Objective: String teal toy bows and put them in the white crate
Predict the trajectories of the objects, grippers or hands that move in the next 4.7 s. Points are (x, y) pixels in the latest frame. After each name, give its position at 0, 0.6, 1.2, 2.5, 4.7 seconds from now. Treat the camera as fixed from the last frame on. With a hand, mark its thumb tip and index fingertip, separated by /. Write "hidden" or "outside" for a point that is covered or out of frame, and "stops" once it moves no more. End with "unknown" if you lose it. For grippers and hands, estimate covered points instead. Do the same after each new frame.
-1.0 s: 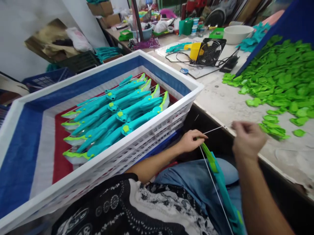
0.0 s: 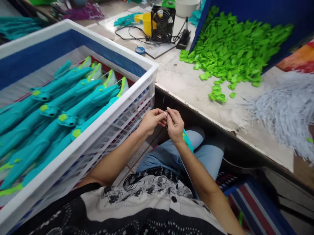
teal toy bow with green tips: (189, 144) (189, 157) (197, 170) hidden hidden
white bowstring: (166, 112) (185, 162) (181, 164) hidden hidden
right hand: (169, 116)/(165, 109) (174, 117)/(170, 117) (184, 130)/(183, 129) unknown

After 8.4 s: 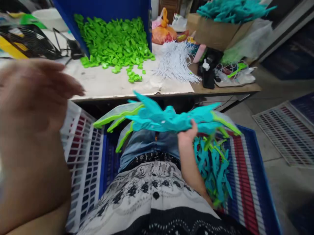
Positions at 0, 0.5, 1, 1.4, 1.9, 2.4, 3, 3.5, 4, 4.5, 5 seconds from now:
teal toy bow with green tips: (164, 119) (152, 116) (149, 111) (149, 109) (155, 110) (155, 108) (155, 109) (155, 112) (154, 109) (155, 110) (157, 112)
teal toy bow with green tips: (168, 117) (149, 130) (145, 135) (148, 133) (146, 138) stops
teal toy bow with green tips: (169, 124) (155, 135) (155, 146) stops
green plastic cap: hidden hidden hidden (138, 77) (155, 89) (159, 108) (156, 108) (156, 111) (156, 107) hidden hidden
green plastic cap: hidden hidden hidden hidden hidden hidden hidden hidden (136, 76) (137, 72) (158, 113)
right hand: (193, 120)/(191, 115) (167, 126)/(159, 126) (166, 140)/(165, 145) (139, 81)/(137, 74) (154, 91)/(154, 88) (158, 111)/(157, 109) (156, 110)/(154, 108) (155, 112)/(156, 104) (140, 78)/(138, 77) (136, 75)/(136, 72) (158, 117)/(157, 115)

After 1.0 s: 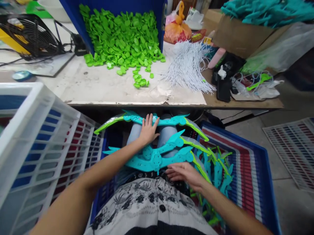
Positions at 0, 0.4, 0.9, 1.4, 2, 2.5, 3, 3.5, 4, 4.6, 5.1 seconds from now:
teal toy bow with green tips: (155, 121) (154, 120) (162, 120) (162, 119) (161, 120) (161, 122) (160, 119) (161, 122) (164, 124) stops
green plastic cap: hidden (146, 82) (163, 97) (165, 120) (162, 118) (162, 121) (163, 117) hidden hidden hidden hidden
green plastic cap: hidden hidden hidden hidden hidden hidden (144, 81) (145, 78) (165, 126) stops
left hand: (159, 133)/(159, 118) (158, 142)/(160, 137) (162, 128)/(159, 112) (160, 119)/(162, 118) (162, 116)/(163, 118) (164, 115)/(164, 115) (160, 126)/(165, 117) (164, 124)/(161, 122) (168, 119)/(166, 124) (168, 124)/(163, 125) (168, 125)/(162, 124)
right hand: (172, 162)/(169, 166) (146, 86)/(146, 78) (162, 100)/(162, 96) (165, 124)/(164, 121) (162, 121)/(160, 118) (160, 122)/(162, 113) (148, 84)/(146, 83) (145, 81)/(144, 78) (165, 130)/(163, 127) (164, 130)/(166, 119) (163, 130)/(166, 118)

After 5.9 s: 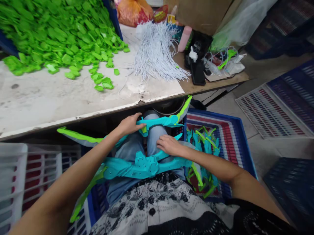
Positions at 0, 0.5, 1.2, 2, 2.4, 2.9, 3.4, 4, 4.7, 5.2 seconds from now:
teal toy bow with green tips: (143, 127) (143, 128) (139, 122) (138, 122) (138, 121) (138, 122) (139, 123) (137, 125) (141, 124) (141, 124)
green plastic cap: (144, 130) (144, 130) (139, 121) (138, 121) (139, 120) (138, 121) (139, 121) hidden hidden hidden
white bowstring: hidden hidden (179, 78) (195, 104) (191, 107) (193, 113) (140, 132) (155, 144) (121, 139) (122, 138)
left hand: (146, 125)/(143, 118) (136, 130)/(139, 115) (139, 131)/(135, 128) (187, 125)/(189, 125) (195, 127)/(196, 127) (182, 127)/(179, 128) (68, 143)/(71, 151) (120, 146)/(123, 149) (41, 138)/(47, 140) (40, 139)/(47, 140)
right hand: (157, 148)/(158, 146) (180, 80)/(177, 80) (182, 76)/(182, 77) (200, 122)/(199, 123) (199, 125)/(197, 125) (196, 127)/(199, 122) (196, 124)/(203, 115) (124, 132)/(116, 127) (131, 126)/(124, 123) (131, 126)/(124, 123)

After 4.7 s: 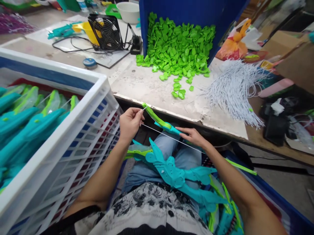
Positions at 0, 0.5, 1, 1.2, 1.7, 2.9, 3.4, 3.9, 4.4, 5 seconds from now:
teal toy bow with green tips: (189, 138) (189, 139) (189, 140) (189, 141) (187, 140) (185, 142) (192, 148) stops
white bowstring: (182, 143) (182, 143) (182, 144) (183, 142) (182, 144) (178, 147) (177, 145) (209, 178) (210, 179) (192, 164)
left hand: (144, 111)/(143, 113) (143, 111)/(143, 113) (145, 112)/(145, 114) (145, 110)/(142, 109) (145, 114)/(144, 112) (144, 118)/(141, 115) (142, 111)/(146, 114) (136, 111)/(134, 111) (134, 112)/(134, 114) (144, 116)/(143, 117)
right hand: (180, 134)/(175, 128) (180, 135)/(175, 128) (180, 135)/(175, 128) (180, 135)/(175, 128) (162, 120)/(159, 114) (142, 114)/(143, 116) (152, 97)/(151, 99) (140, 113)/(139, 115) (137, 113)/(132, 111) (146, 115)/(144, 117)

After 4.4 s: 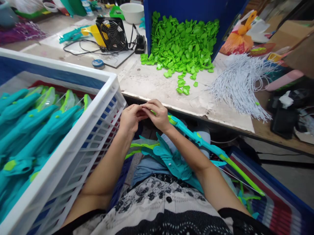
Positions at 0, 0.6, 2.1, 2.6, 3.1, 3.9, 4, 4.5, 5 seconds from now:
teal toy bow with green tips: (198, 138) (199, 138) (76, 74) (5, 188) (22, 178) hidden hidden hidden hidden
teal toy bow with green tips: (174, 161) (174, 161) (174, 161) (174, 161) (176, 160) (186, 137) (186, 136) stops
teal toy bow with green tips: (183, 170) (183, 170) (183, 170) (183, 170) (180, 170) (172, 159) stops
green plastic cap: (199, 135) (199, 135) (79, 78) (5, 186) (21, 179) hidden hidden hidden hidden
white bowstring: (216, 166) (198, 154) outside outside (41, 133) hidden hidden hidden hidden
green plastic cap: hidden hidden hidden hidden hidden hidden hidden (193, 92) (208, 99)
left hand: (143, 106)/(142, 108) (151, 110)/(151, 112) (71, 94)/(63, 48) (19, 187)/(4, 173) unknown
right hand: (145, 107)/(141, 106) (153, 109)/(151, 112) unknown

